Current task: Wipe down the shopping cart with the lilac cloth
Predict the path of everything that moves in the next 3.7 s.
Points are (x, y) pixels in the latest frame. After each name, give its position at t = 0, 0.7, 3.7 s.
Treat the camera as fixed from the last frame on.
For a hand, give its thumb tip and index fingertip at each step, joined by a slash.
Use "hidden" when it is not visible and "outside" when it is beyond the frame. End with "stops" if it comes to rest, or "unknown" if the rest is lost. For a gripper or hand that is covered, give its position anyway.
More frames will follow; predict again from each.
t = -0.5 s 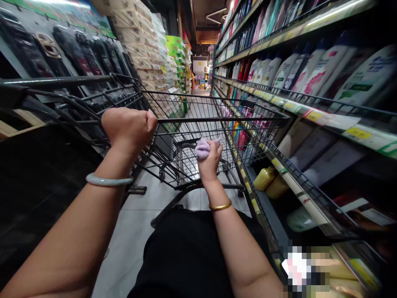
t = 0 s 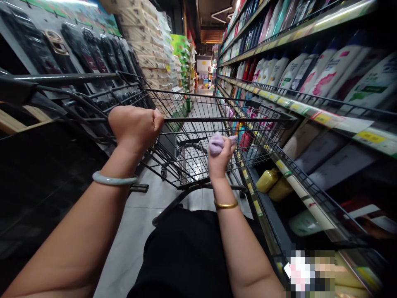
lilac cloth: (217, 145) (198, 150) (199, 123)
right hand: (211, 147)/(217, 138) (197, 150)/(198, 143) (202, 121)/(202, 111)

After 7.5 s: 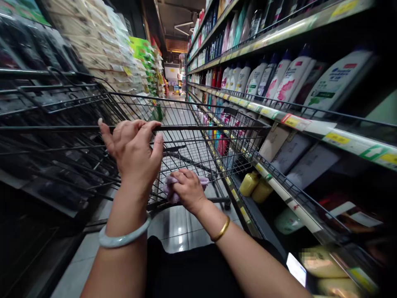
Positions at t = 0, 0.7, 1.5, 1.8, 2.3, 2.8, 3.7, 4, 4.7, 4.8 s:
lilac cloth: (174, 186) (165, 190) (164, 181) (176, 156) (165, 163) (178, 160) (217, 152) (190, 163) (222, 148) (197, 155)
black wire shopping cart: (167, 149) (166, 154) (156, 157) (156, 160) (153, 158) (157, 158) (173, 153) stops
left hand: (162, 133)/(164, 126) (139, 131)/(143, 129) (122, 132)/(132, 141) (146, 136)/(156, 140) (150, 140)/(152, 147) (144, 136)/(147, 145) (177, 138)/(177, 142) (178, 139)/(177, 141) (181, 140)/(182, 139) (188, 143)/(191, 137)
right hand: (170, 186)/(169, 185) (160, 189)/(159, 188) (164, 173)/(161, 174) (171, 155)/(163, 150) (170, 157)/(163, 152) (174, 157)/(167, 155) (208, 150)/(204, 145) (194, 157)/(190, 152) (217, 144)/(215, 138) (204, 149)/(200, 144)

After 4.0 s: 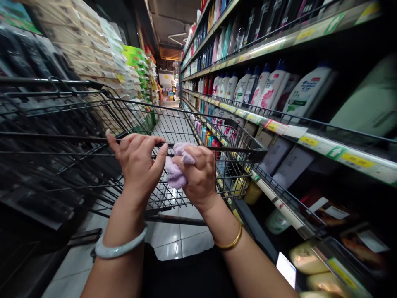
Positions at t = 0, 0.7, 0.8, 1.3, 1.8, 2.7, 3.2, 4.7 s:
lilac cloth: (178, 166) (207, 152) (184, 159) (186, 158) (207, 153) (202, 159) (179, 175) (183, 177)
left hand: (166, 144)/(166, 146) (169, 145)/(170, 145) (176, 148)/(179, 143) (181, 152)/(186, 144) (183, 150)/(185, 148) (166, 146)/(170, 151) (161, 149)/(160, 159) (165, 155)/(165, 158)
right hand: (182, 160)/(178, 156) (202, 148)/(201, 143) (190, 153)/(187, 148) (186, 161)/(183, 151) (209, 149)/(203, 145) (200, 157)/(198, 154) (179, 172)/(174, 169) (178, 175)/(174, 174)

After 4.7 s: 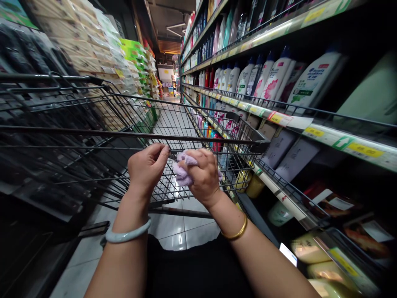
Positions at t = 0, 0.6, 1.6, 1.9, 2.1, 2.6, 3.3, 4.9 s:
lilac cloth: (184, 170) (181, 173) (191, 163) (181, 173) (190, 163) (186, 170) (181, 175) (206, 188)
black wire shopping cart: (161, 151) (161, 149) (160, 144) (159, 144) (159, 144) (158, 143) (150, 141) (152, 146)
left hand: (166, 149)/(166, 152) (163, 146)/(162, 150) (144, 145)/(140, 143) (161, 147)/(162, 155) (167, 148)/(168, 152) (176, 147)/(176, 153) (154, 144)/(158, 152) (187, 154)/(185, 142)
right hand: (180, 168)/(176, 167) (182, 168)/(177, 168) (184, 164)/(180, 163) (178, 169)/(175, 170) (185, 162)/(182, 162) (182, 168)/(179, 168) (172, 175)/(172, 175) (167, 195)/(166, 191)

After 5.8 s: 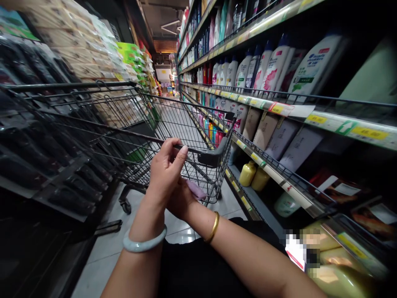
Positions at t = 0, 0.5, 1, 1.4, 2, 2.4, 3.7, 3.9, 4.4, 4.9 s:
lilac cloth: (195, 190) (195, 193) (195, 196) (195, 198) (228, 147) (225, 141) (199, 154) (214, 149) (220, 153) (213, 157)
black wire shopping cart: (152, 145) (150, 147) (155, 146) (155, 145) (168, 140) (173, 138) stops
left hand: (186, 149)/(182, 146) (181, 153)/(177, 152) (171, 150)/(169, 160) (171, 148)/(168, 157) (209, 147)/(201, 141) (209, 151)/(196, 169) (170, 148)/(170, 161) (168, 146)/(167, 164) (170, 145)/(166, 167) (171, 145)/(167, 168)

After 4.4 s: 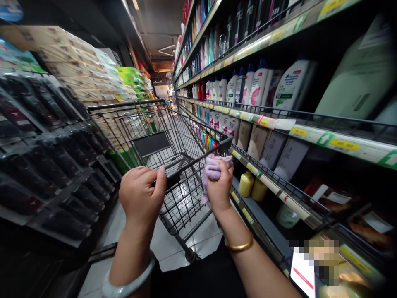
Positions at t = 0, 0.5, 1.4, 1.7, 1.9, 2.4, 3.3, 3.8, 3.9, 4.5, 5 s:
lilac cloth: (213, 170) (205, 175) (208, 174) (182, 197) (211, 179) (209, 179) (203, 186) (193, 192) (207, 185) (196, 191) (191, 195)
right hand: (208, 172)/(207, 163) (200, 179)/(199, 170) (203, 177)/(202, 170) (179, 200)/(174, 194) (211, 175)/(210, 170) (207, 178)/(205, 172) (199, 185)/(197, 178) (191, 192)/(188, 187) (203, 182)/(202, 177) (192, 192)/(189, 187) (186, 195)/(183, 190)

